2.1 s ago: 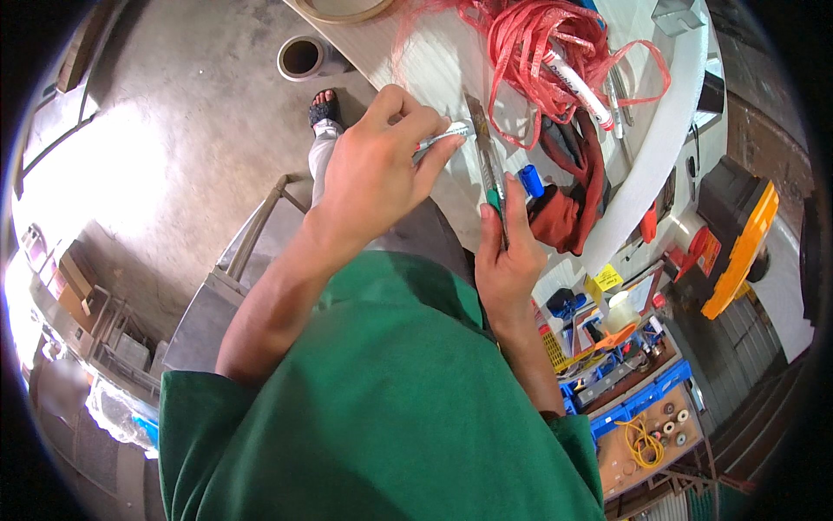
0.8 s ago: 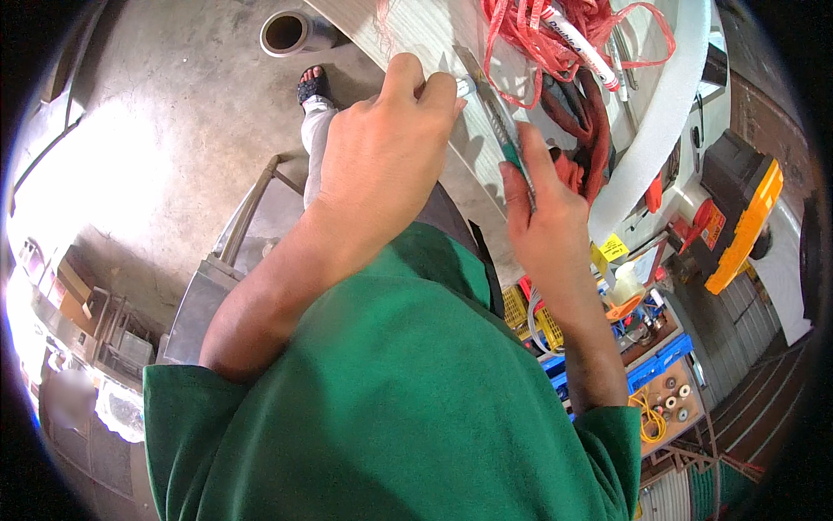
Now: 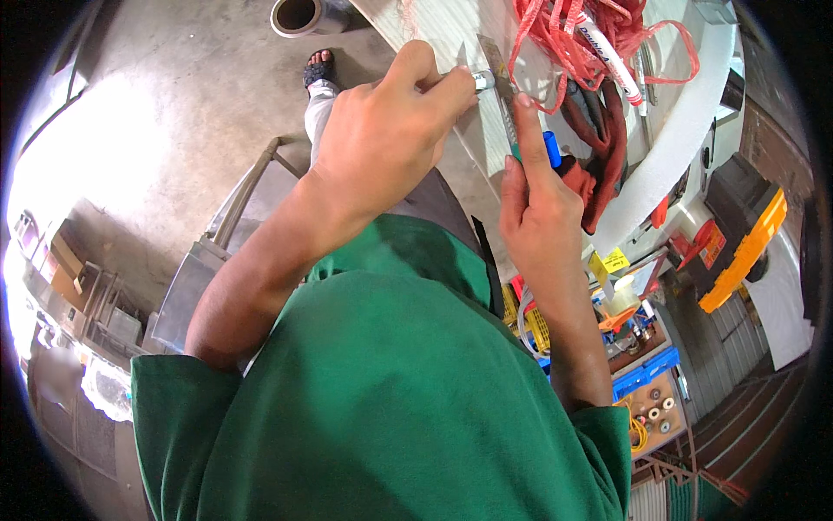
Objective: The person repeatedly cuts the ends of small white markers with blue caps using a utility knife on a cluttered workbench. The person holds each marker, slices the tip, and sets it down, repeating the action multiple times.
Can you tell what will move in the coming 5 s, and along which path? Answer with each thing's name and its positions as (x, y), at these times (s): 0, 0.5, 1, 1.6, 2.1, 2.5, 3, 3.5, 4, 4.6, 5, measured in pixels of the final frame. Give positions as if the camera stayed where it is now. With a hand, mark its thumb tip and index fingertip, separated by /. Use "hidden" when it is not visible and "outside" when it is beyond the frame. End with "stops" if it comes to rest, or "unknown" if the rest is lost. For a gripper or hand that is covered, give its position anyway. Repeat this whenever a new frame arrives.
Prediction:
white marker with blue end: (478, 81) (479, 82) (450, 89) (480, 75) (487, 73) (492, 72) (470, 77) (468, 79) (469, 81) (470, 80) (481, 78)
green-handled utility knife: (510, 128) (512, 130) (516, 135) (519, 127) (514, 126) (522, 123) (521, 143) (507, 134) stops
left hand: (457, 109)/(461, 84) (467, 106)/(463, 79) (462, 103)/(470, 77) (449, 102)/(461, 79) (473, 98)/(459, 88) (474, 106)/(462, 93) (459, 96)/(460, 69) (451, 95)/(456, 65) (453, 98)/(458, 65) (461, 103)/(458, 70) (466, 108)/(458, 80)
right hand: (509, 164)/(522, 96) (511, 168)/(523, 102) (512, 170)/(528, 102) (517, 169)/(530, 90) (512, 167)/(528, 90) (521, 170)/(525, 90) (512, 172)/(538, 108) (499, 165)/(522, 100) stops

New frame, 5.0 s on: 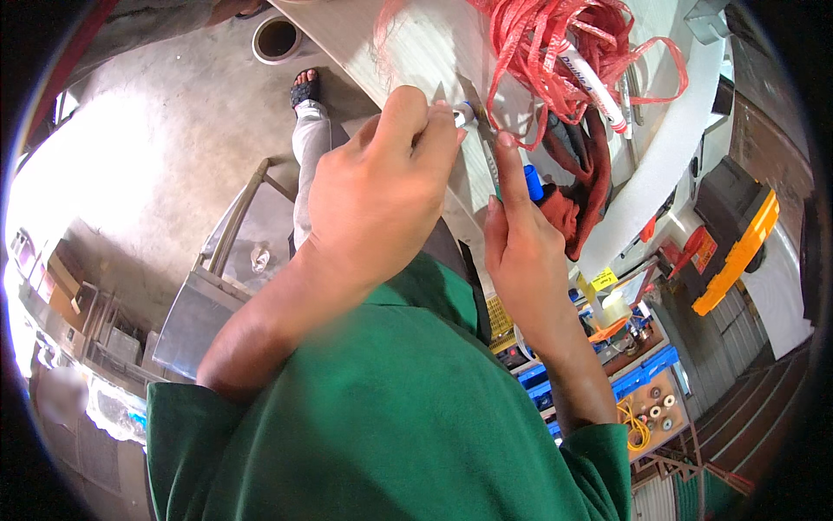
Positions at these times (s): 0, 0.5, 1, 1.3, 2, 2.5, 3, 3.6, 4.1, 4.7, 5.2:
white marker with blue end: (459, 117) (458, 116) (452, 115) (453, 115) (453, 115) (461, 106) (447, 121) (439, 118) (465, 108) (422, 118) (436, 114)
left hand: (445, 149)/(436, 121) (444, 148)/(435, 124) (437, 131)/(432, 119) (445, 132)/(427, 128) (441, 140)/(434, 122) (441, 164)/(440, 127) (440, 150)/(435, 115) (434, 139)/(431, 101) (443, 150)/(432, 103) (419, 132)/(417, 109) (418, 126)/(415, 112)
right hand: (487, 211)/(504, 137) (478, 206)/(500, 135) (484, 203)/(503, 134) (484, 200)/(506, 133) (482, 202)/(499, 134) (482, 204)/(487, 135) (483, 199)/(501, 139) (485, 197)/(493, 134) (476, 204)/(472, 135) (486, 196)/(516, 135) (479, 201)/(488, 140)

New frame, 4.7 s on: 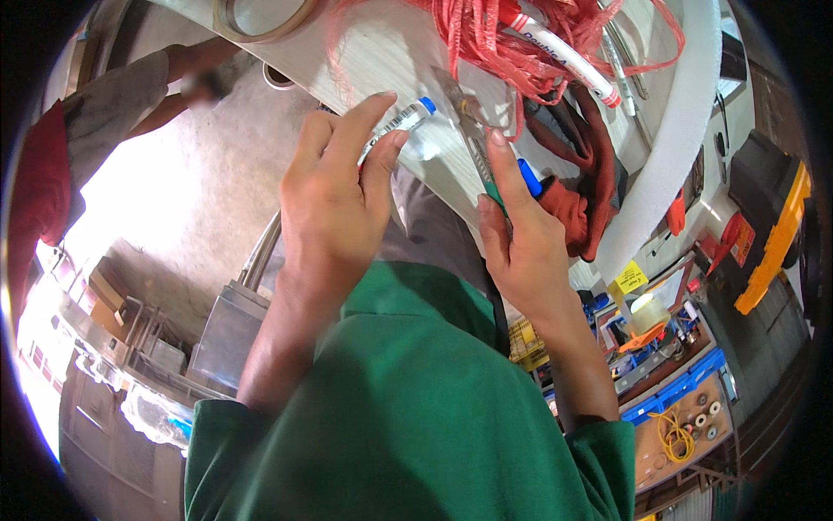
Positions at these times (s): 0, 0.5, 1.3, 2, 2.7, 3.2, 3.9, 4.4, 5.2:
white marker with blue end: (396, 126) (408, 120) (419, 116) (401, 115) (400, 121) (404, 115) (404, 113) (404, 113) (405, 123)
green-handled utility knife: (483, 169) (469, 166) (474, 183) (469, 159) (466, 165) (478, 161) (487, 156) (485, 157) (478, 164)
left hand: (395, 140)/(390, 117) (392, 134)/(387, 121) (417, 145)/(408, 121) (383, 128)/(378, 123) (384, 132)/(374, 136) (385, 122)/(373, 129) (387, 118)/(372, 131) (387, 119)/(372, 132) (396, 117)/(380, 149)
right hand: (479, 197)/(491, 128) (477, 204)/(475, 138) (474, 219)/(435, 150) (477, 201)/(474, 128) (475, 201)/(466, 133) (484, 195)/(478, 124) (492, 197)/(486, 127) (489, 197)/(484, 126) (480, 189)/(483, 139)

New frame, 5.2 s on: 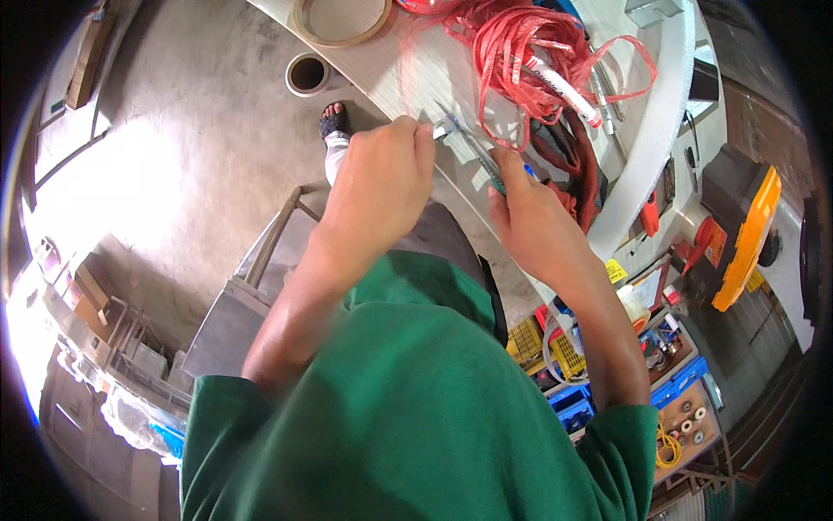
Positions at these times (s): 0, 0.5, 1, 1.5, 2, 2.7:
white marker with blue end: (437, 132) (422, 146) (414, 147) (412, 146) (413, 137) (417, 135)
green-handled utility knife: (489, 169) (468, 156) (452, 153) (450, 148) (482, 166) (464, 164)
left hand: (433, 126)/(413, 152) (466, 149)/(416, 155) (456, 149)/(411, 154) (450, 145)/(399, 171) (423, 134)/(396, 167) (430, 134)/(400, 163)
right hand: (491, 189)/(494, 150) (491, 193)/(488, 157) (481, 188)/(478, 152) (478, 187)/(477, 152) (477, 180)/(484, 145) (473, 185)/(476, 156)

